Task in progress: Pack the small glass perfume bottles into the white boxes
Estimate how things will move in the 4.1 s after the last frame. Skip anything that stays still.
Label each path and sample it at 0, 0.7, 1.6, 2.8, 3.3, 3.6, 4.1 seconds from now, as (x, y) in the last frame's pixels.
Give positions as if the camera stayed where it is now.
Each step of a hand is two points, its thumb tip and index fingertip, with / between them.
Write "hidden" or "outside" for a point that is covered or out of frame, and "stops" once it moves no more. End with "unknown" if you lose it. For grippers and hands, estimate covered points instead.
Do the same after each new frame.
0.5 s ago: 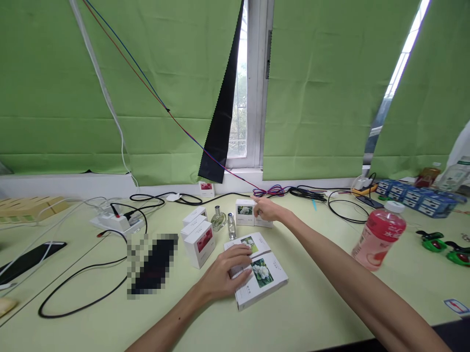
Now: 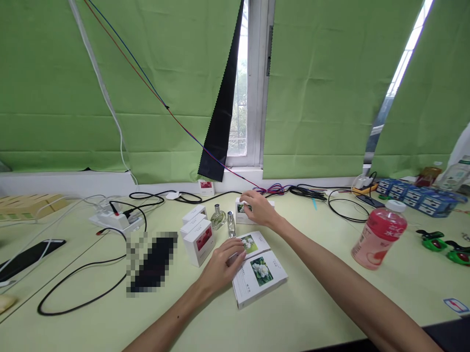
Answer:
white box with dark green and white flower picture: (259, 275) (260, 275) (254, 266) (253, 263) (248, 253) (243, 247) (246, 251)
round glass perfume bottle with silver cap: (231, 226) (229, 223) (228, 218) (271, 228) (271, 230) (270, 232) (268, 233)
white box with yellow-green flower picture: (248, 243) (236, 247) (230, 241) (241, 231) stops
left hand: (245, 253)/(248, 254) (252, 293)/(265, 268) (247, 279)/(260, 260) (253, 282)/(251, 265) (246, 266)/(243, 244) (243, 259)/(239, 239) (245, 266)/(243, 242)
right hand: (245, 205)/(238, 204) (232, 225)/(230, 211) (232, 217)/(234, 199) (275, 221)/(280, 214) (276, 221)/(280, 217) (275, 222)/(278, 218) (272, 224)/(275, 220)

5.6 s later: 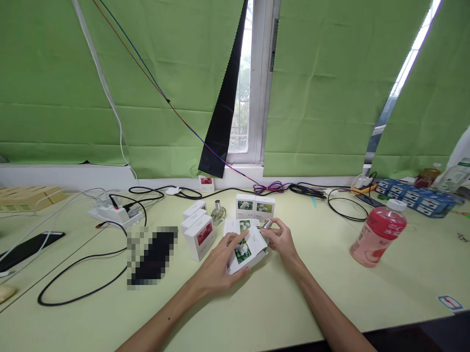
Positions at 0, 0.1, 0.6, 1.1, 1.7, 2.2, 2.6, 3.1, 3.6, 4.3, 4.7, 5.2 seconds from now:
round glass perfume bottle with silver cap: (264, 230) (264, 230) (258, 234) (256, 241) (256, 241) (254, 240) stops
left hand: (244, 267)/(248, 232) (243, 270)/(249, 233) (243, 273)/(251, 234) (245, 269)/(241, 240) (247, 268)/(239, 240) (246, 264)/(238, 238) (245, 264)/(238, 238) (245, 263)/(238, 239) (245, 266)/(239, 240) (245, 266)/(240, 240) (245, 266)/(239, 239) (245, 264)/(237, 237)
right hand: (261, 229)/(265, 223) (259, 230)/(264, 224) (254, 234)/(259, 226) (257, 234)/(263, 226) (257, 234)/(263, 228) (255, 235)/(260, 229) (254, 235)/(260, 229) (252, 236)/(258, 230) (256, 227)/(256, 232) (260, 224)/(259, 234) (259, 224)/(261, 236) (258, 225)/(263, 237)

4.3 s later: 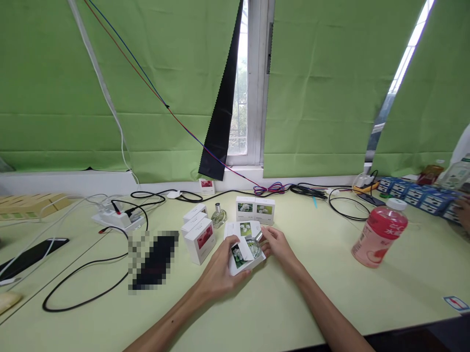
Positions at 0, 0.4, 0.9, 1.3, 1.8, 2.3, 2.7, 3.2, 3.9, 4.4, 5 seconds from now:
right hand: (260, 227)/(259, 236) (259, 226)/(262, 238) (258, 228)/(263, 239) (257, 229)/(263, 240) (256, 230)/(263, 241) (255, 231)/(256, 238) (255, 232)/(249, 244) (253, 236)/(247, 245) (245, 244)/(244, 248) (247, 244)/(245, 249) (243, 250)/(244, 248)

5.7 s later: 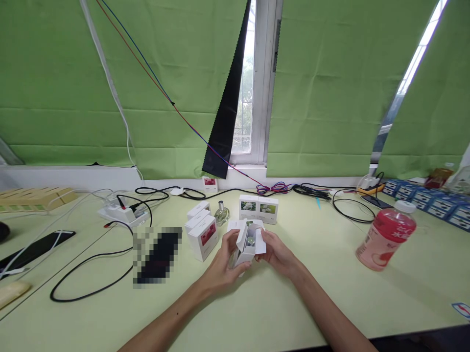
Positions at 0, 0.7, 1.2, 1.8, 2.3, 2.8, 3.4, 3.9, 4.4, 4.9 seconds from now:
left hand: (249, 262)/(240, 232) (252, 261)/(233, 225) (233, 243)/(239, 228) (236, 243)/(231, 236) (238, 242)/(229, 237) (238, 244)/(232, 234) (239, 246)/(233, 233) (240, 246)/(233, 232) (240, 243)/(233, 232) (240, 241)/(233, 231)
right hand: (260, 229)/(251, 237) (260, 229)/(252, 223) (259, 235)/(249, 226) (256, 239)/(246, 229) (253, 242)/(243, 233) (252, 241)/(242, 234) (250, 242)/(243, 237) stops

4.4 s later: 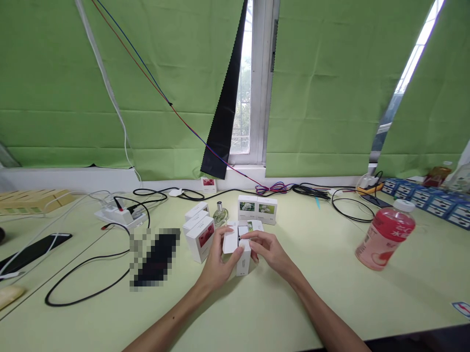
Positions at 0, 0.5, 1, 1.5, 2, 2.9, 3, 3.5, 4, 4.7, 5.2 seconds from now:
left hand: (239, 245)/(232, 233) (238, 242)/(232, 233) (238, 242)/(232, 231) (239, 241)/(233, 222) (238, 240)/(231, 224) (236, 240)/(234, 230) (236, 240)/(236, 231) (238, 241)/(246, 233) (237, 242)/(249, 234) stops
right hand: (249, 243)/(241, 240) (248, 241)/(240, 240) (248, 243)/(240, 239) (256, 231)/(255, 224) (255, 231)/(251, 227) (257, 231)/(252, 231) (257, 231)/(253, 231) (257, 233)/(256, 232) (258, 235)/(259, 234) (260, 235)/(252, 232) (260, 228)/(253, 232)

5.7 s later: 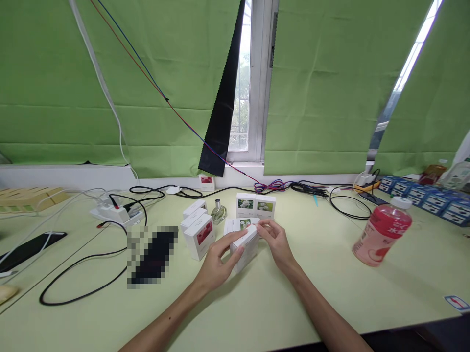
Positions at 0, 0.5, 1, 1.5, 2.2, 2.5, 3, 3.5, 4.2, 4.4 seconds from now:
right hand: (257, 226)/(257, 229) (257, 227)/(258, 228) (256, 227)/(255, 224) (256, 227)/(254, 224) (255, 226)/(253, 225) (256, 227)/(253, 224) (256, 227)/(254, 225) (256, 228)/(255, 226) (256, 229)/(249, 222) (257, 229)/(249, 224)

